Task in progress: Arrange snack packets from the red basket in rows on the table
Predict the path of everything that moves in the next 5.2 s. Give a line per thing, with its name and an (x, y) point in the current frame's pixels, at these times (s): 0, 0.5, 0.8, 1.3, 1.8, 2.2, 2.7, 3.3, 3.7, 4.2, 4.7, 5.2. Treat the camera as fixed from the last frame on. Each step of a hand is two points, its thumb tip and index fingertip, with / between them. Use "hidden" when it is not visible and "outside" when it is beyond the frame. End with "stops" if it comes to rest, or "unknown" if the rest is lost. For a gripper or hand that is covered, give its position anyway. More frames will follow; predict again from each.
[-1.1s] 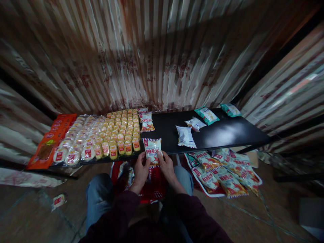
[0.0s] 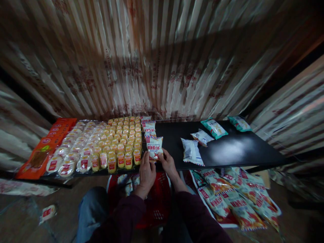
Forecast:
white and red snack packet: (154, 148) (153, 142) (151, 140) (151, 139) (150, 137) (150, 137) (151, 137) (150, 138) (151, 140) (150, 138) (151, 139) (152, 147)
left hand: (152, 162)/(150, 152) (154, 160)/(153, 148) (154, 158)/(153, 148) (153, 159)/(153, 147) (153, 159)/(153, 147) (152, 157)/(152, 146) (152, 158)/(151, 146) (153, 160)/(151, 147) (154, 164)/(153, 150) (154, 163)/(153, 150) (153, 163)/(153, 151) (156, 176)/(158, 164)
right hand: (159, 153)/(158, 148) (157, 146)/(157, 142) (157, 144)/(156, 141) (156, 142)/(158, 137) (152, 133)/(156, 129) (152, 133)/(154, 130) (151, 137)/(157, 131) (150, 140)/(158, 132) (154, 147)/(159, 140) (155, 147)/(156, 139) (155, 149)/(157, 140) (159, 165)/(156, 157)

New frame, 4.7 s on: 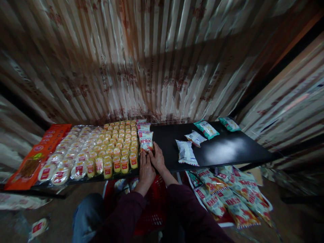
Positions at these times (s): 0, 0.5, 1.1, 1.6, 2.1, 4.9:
white and red snack packet: (146, 142) (147, 150) (148, 149) (146, 144) stops
left hand: (149, 166)/(149, 154) (152, 178)/(154, 166) (149, 176)/(149, 161) (148, 167)/(149, 155) (148, 165)/(149, 153) (139, 191)/(139, 185)
right hand: (151, 151)/(153, 143) (155, 167)/(152, 159) (151, 158)/(154, 149) (153, 153)/(156, 142) (152, 152)/(153, 143) (139, 190)/(139, 181)

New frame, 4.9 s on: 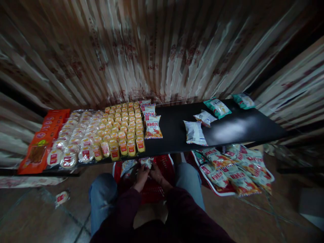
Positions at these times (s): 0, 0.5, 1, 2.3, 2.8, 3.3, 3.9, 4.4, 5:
white and red snack packet: (147, 163) (149, 168) (150, 177) (152, 179) (152, 178) (150, 179) (147, 181) (147, 184) (147, 185)
left hand: (147, 170)/(146, 165) (149, 175)/(149, 169) (145, 179)/(145, 172) (146, 179)/(145, 169) (150, 177)/(146, 170) (152, 179)/(148, 172) (152, 183)/(147, 174) (147, 183)/(145, 176) (142, 185)/(143, 178)

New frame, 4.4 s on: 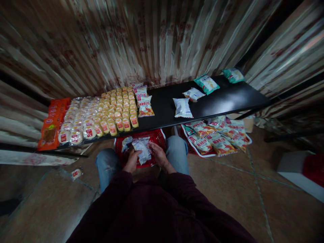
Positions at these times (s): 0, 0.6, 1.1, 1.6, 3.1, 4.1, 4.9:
white and red snack packet: (142, 151) (142, 152) (142, 152) (142, 152) (146, 149) (148, 146) (151, 140)
left hand: (142, 151)/(141, 147) (139, 153)/(139, 149) (138, 153)/(139, 149) (137, 151)/(139, 149) (143, 151)/(141, 145) (145, 149)/(142, 143) (148, 145)/(144, 139)
right hand: (151, 145)/(149, 143) (150, 146)/(148, 144) (149, 146)/(147, 145) (149, 146)/(146, 146) (149, 151)/(148, 143) (152, 147)/(150, 142) (153, 143)/(153, 138)

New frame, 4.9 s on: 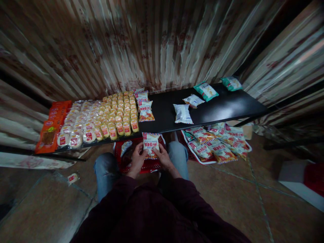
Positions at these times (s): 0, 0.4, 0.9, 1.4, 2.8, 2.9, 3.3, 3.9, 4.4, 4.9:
white and red snack packet: (151, 145) (152, 139) (152, 131) (152, 126) (148, 119) stops
left hand: (148, 150)/(145, 144) (148, 145)/(146, 138) (148, 138)/(145, 132) unknown
right hand: (154, 148)/(153, 143) (155, 143)/(154, 138) (155, 135)/(154, 130) (155, 128)/(154, 125) (151, 121)/(151, 118) (151, 121)/(152, 117) (157, 113)/(154, 112) (156, 106)/(153, 106) (153, 103)/(150, 102) (154, 107)/(153, 106)

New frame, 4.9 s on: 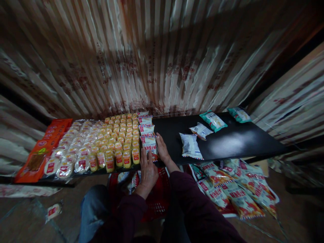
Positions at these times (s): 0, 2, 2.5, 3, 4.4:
white and red snack packet: (134, 183) (130, 191) (129, 190) (134, 192) (145, 198)
right hand: (157, 136)/(156, 133) (135, 197)/(133, 197) unknown

